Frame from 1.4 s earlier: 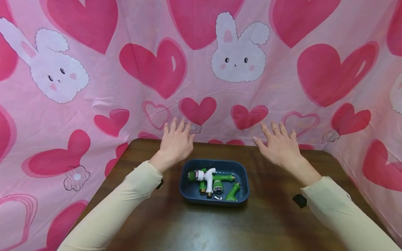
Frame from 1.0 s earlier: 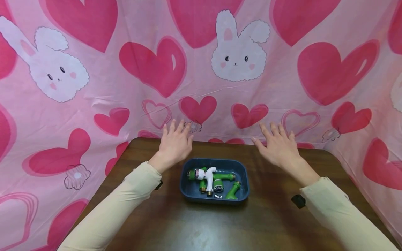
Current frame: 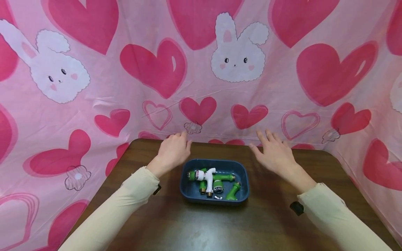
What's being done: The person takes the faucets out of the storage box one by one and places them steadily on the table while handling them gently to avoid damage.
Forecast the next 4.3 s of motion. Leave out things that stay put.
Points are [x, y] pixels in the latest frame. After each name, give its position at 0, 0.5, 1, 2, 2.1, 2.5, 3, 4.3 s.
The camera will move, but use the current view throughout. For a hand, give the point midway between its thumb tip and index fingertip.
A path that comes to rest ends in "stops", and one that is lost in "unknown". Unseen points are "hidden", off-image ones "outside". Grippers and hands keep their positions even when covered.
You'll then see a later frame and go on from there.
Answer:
left hand: [188, 142] [185, 147] [184, 156] [184, 171] [184, 171] [184, 175] [184, 179] [185, 179]
right hand: [254, 139] [255, 145] [254, 148] [252, 157] [252, 158] [251, 160] stops

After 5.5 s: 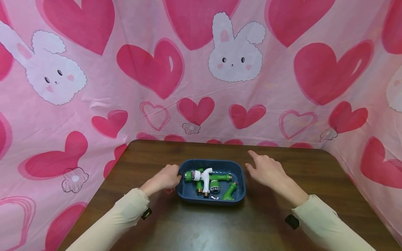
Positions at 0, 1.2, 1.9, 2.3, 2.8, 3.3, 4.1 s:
left hand: [181, 179] [176, 179] stops
right hand: [249, 161] [249, 162] [249, 161] [249, 162] [249, 162] [245, 159] [235, 153]

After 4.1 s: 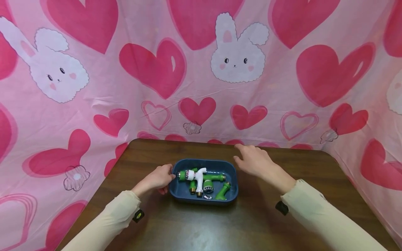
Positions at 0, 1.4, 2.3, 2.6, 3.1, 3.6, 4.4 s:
right hand: [236, 154] [216, 154] [208, 158] [204, 161] [201, 168] [199, 172] [195, 177]

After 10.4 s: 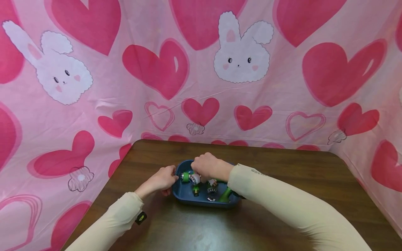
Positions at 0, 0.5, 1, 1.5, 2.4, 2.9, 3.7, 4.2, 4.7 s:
right hand: [201, 180] [200, 182] [199, 179] [203, 178] [207, 178] stops

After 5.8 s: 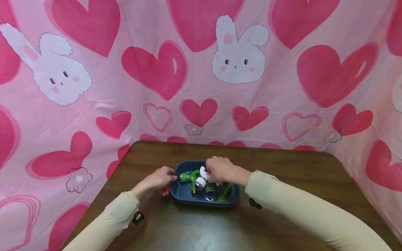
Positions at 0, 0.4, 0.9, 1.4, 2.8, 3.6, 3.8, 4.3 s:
white plastic faucet: [206, 177] [208, 176] [210, 176] [211, 175] [217, 172] [223, 171] [225, 170] [229, 171]
right hand: [209, 182] [210, 181] [212, 181] [214, 179] [223, 176] [229, 174] [231, 173] [234, 174]

